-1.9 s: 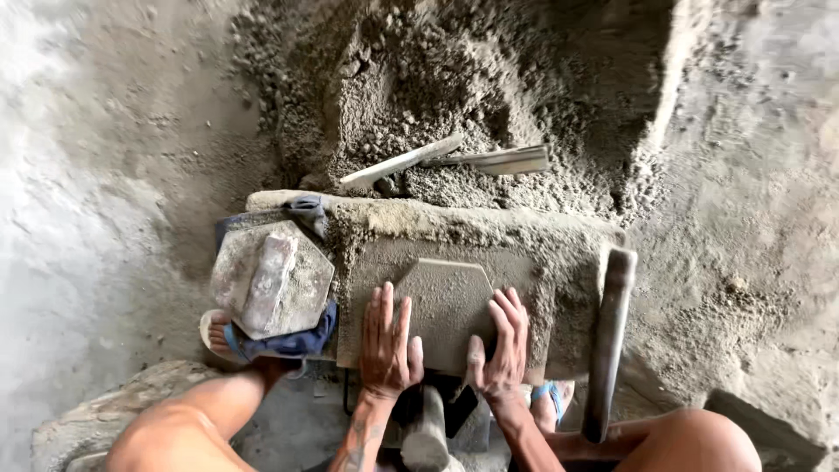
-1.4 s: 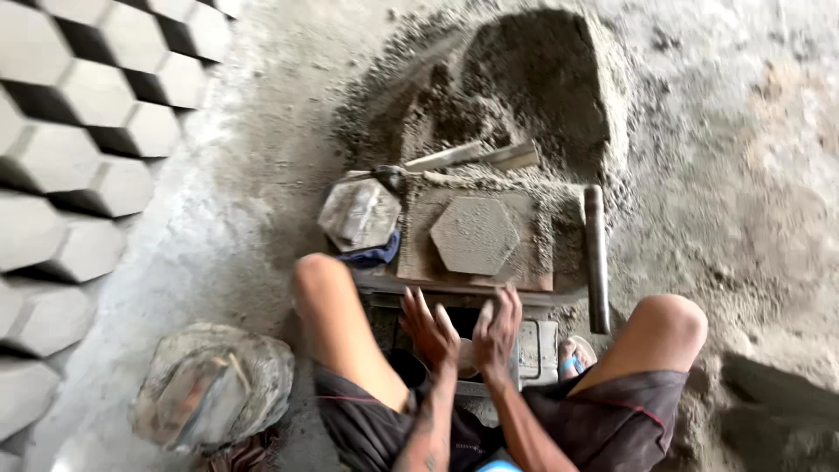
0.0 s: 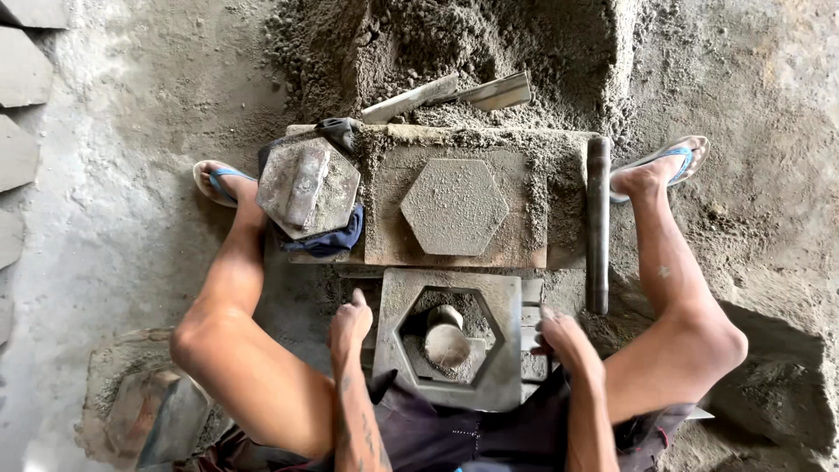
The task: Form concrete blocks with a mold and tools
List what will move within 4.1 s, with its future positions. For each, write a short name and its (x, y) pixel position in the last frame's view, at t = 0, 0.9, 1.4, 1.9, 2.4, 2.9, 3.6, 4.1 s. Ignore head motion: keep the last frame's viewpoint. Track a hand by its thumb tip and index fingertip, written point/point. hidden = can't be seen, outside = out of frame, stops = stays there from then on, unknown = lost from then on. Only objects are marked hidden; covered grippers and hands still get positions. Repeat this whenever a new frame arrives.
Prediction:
metal hexagonal block mold: (448, 338) (453, 204) stops
pale narrow scraper blade: (409, 98) (409, 98) (420, 61) hidden hidden hidden (448, 74) (384, 165)
darker wide scraper blade: (490, 93) (490, 93) (459, 62) hidden hidden hidden (538, 71) (439, 165)
left hand: (355, 302)/(350, 305) (348, 129)/(349, 158) (396, 63)/(395, 72) outside (423, 78)/(423, 71) (414, 37)/(405, 25) (427, 124)/(427, 102) (399, 205)/(388, 190)
right hand: (537, 308)/(541, 324) (554, 140)/(552, 162) (502, 10)/(475, 8) (514, 11)/(504, 9) (503, 101)/(505, 104) (524, 69)/(538, 56) (541, 147)/(542, 125) (498, 177)/(476, 167)

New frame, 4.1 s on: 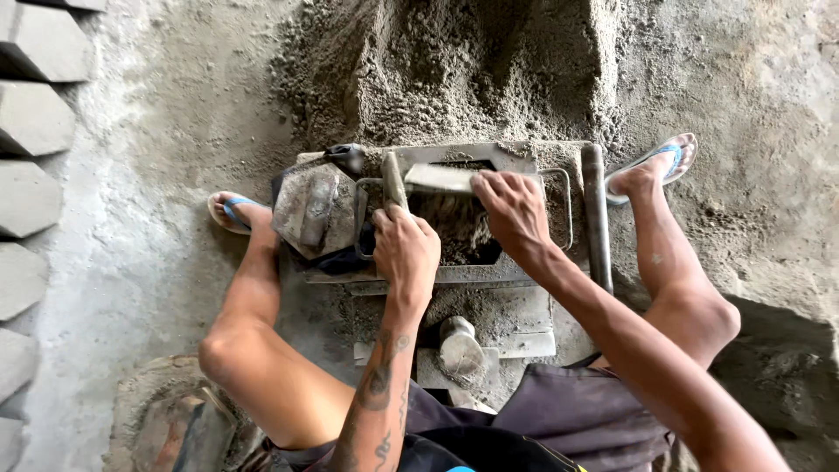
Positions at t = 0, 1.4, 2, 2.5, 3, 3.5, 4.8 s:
pale narrow scraper blade: (395, 184) (456, 162) (439, 168) (471, 157) (393, 104) (443, 119) hidden
darker wide scraper blade: (446, 180) (492, 144) (483, 187) (471, 233) (452, 152) (472, 118) hidden
left hand: (411, 219)/(400, 206) (434, 196)/(434, 181) (449, 200)/(435, 195) (450, 186)/(452, 171) (387, 147)/(382, 129) (417, 142)/(419, 130) (188, 432)/(162, 429)
right hand: (502, 187)/(480, 180) (522, 195)/(514, 180) (504, 241)/(506, 226) (513, 225)/(520, 234) (502, 160)/(502, 168) (499, 120)/(497, 125) (196, 416)/(159, 410)

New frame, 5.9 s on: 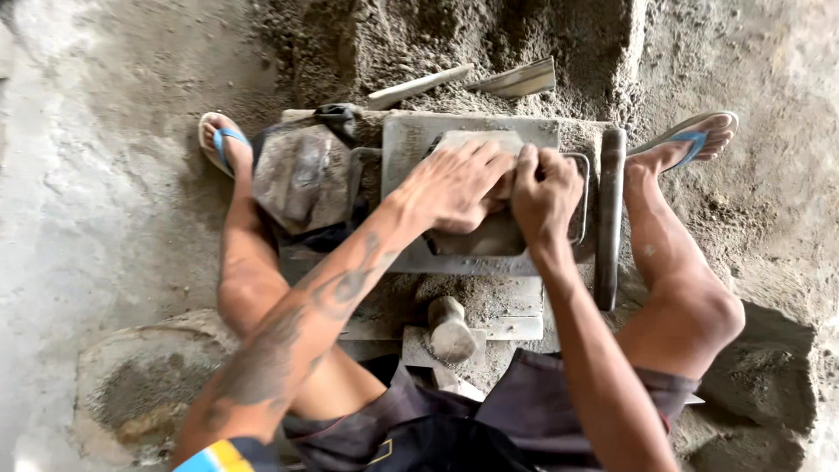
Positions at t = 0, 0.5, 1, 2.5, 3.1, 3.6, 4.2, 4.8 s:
hexagonal press plate with reddish handle: (478, 190) (474, 203) (476, 196) (451, 199) (465, 202) (482, 202) (477, 201) (271, 244)
heavy metal tamping rod: (610, 219) (610, 219) (617, 195) (498, 183) (501, 231) (574, 239) (552, 234) (552, 234)
left hand: (480, 201)/(499, 171) (454, 211)/(482, 191) (481, 221)/(478, 185) (438, 247)/(426, 147) (441, 245)/(429, 144) (480, 232)/(466, 149) (471, 215)/(462, 153) (254, 253)/(250, 240)
right hand: (531, 149)/(525, 178) (512, 169)/(506, 201) (591, 218)/(608, 211) (499, 218)/(479, 266) (502, 249)/(489, 288) (572, 244)/(551, 285) (516, 214)/(539, 194) (326, 248)/(296, 205)

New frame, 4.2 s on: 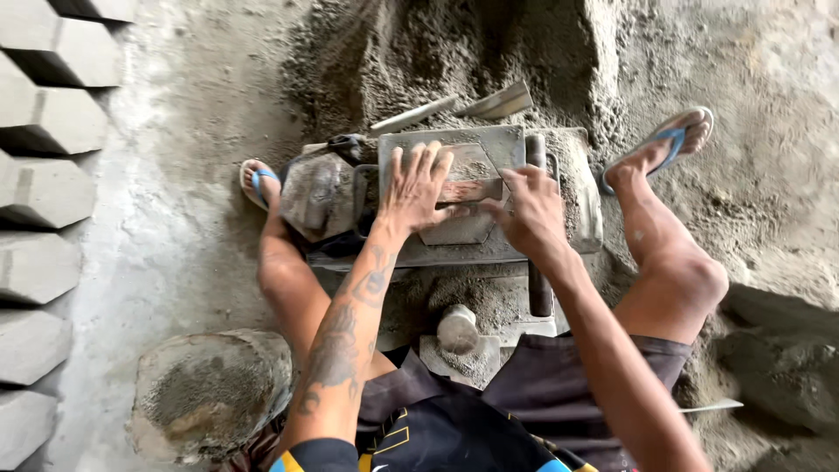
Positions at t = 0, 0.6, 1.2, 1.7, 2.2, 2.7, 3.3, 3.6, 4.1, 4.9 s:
hexagonal press plate with reddish handle: (459, 193) (281, 227) (199, 398) (187, 400) stops
flat rectangular metal sheet: (711, 408) (711, 408) (711, 408) (711, 408) (711, 408) (659, 407) (730, 252) (375, 219) (541, 240) (456, 164)
left hand: (459, 210)/(445, 157) (276, 236)/(273, 225) (218, 410)/(198, 409) (311, 276)/(302, 227) (752, 442)/(754, 421) (648, 393)/(630, 373) (601, 223)/(612, 222) (299, 154)/(326, 151) (333, 132)/(361, 135) (335, 140)/(365, 144)
right hand: (489, 196)/(510, 180) (330, 227)/(305, 193) (225, 375)/(214, 374) (347, 223)/(327, 215) (802, 427)/(751, 380) (653, 413)/(643, 421) (733, 254)/(716, 261) (392, 223)/(386, 224) (524, 225)/(525, 237) (500, 181)/(490, 173)

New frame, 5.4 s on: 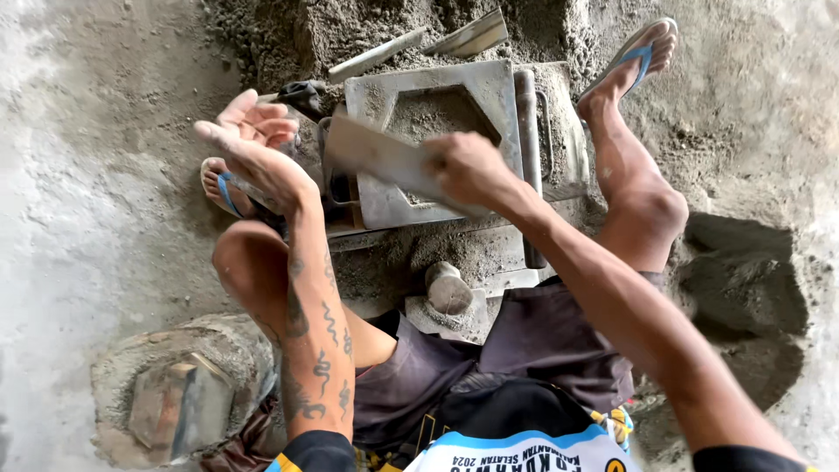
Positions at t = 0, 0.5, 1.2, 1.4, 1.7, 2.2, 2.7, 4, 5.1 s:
flat rectangular metal sheet: (400, 163) (779, 197) (534, 340) (562, 332) (584, 329) (756, 268) (570, 125) (483, 116) (470, 117)
left hand: (203, 130)/(257, 91) (501, 138)/(515, 130) (618, 321)/(599, 306) (621, 324)/(601, 309) (637, 313)/(619, 298) (700, 156)/(705, 145) (411, 125)/(397, 85) (402, 110)/(388, 70) (501, 83)/(460, 44)
right hand: (439, 159)/(429, 154) (805, 179)/(803, 166) (534, 344)/(527, 344) (554, 328)/(546, 326) (575, 334)/(568, 332) (730, 278)/(738, 274) (563, 149)/(574, 138) (490, 126)/(507, 140) (495, 145)/(483, 160)

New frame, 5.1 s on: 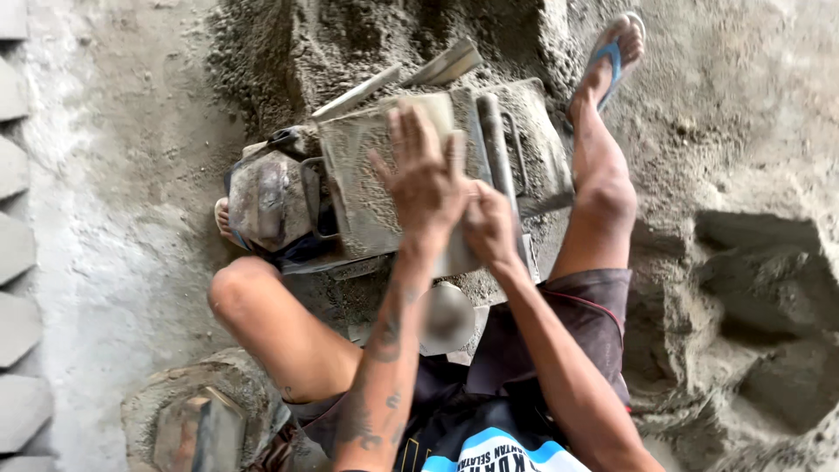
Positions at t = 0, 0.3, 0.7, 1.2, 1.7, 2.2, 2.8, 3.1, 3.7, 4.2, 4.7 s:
hexagonal press plate with grey handle: (269, 199) (269, 199) (269, 199) (269, 199) (269, 199) (267, 196) (219, 183) (331, 147) (410, 173) (408, 170) (404, 175)
flat rectangular metal sheet: (439, 164) (754, 190) (728, 334) (700, 328) stops
left hand: (456, 135)/(418, 102) (803, 247)/(771, 154) (757, 315)/(732, 277) (747, 320)/(733, 279) (468, 173)/(459, 158) (303, 197)/(267, 197) (255, 187)/(209, 177) (354, 169)/(318, 134) (423, 187)/(418, 155) (425, 188)/(415, 151) (367, 179)/(333, 151)
right hand: (465, 188)/(457, 201) (713, 246)/(713, 280) (715, 340)/(703, 349) (696, 319)/(685, 312) (638, 160)/(590, 156) (289, 182)/(263, 172) (240, 166)/(218, 157) (362, 165)/(333, 127) (439, 189)/(435, 155) (435, 189)/(431, 153) (484, 191)/(504, 181)

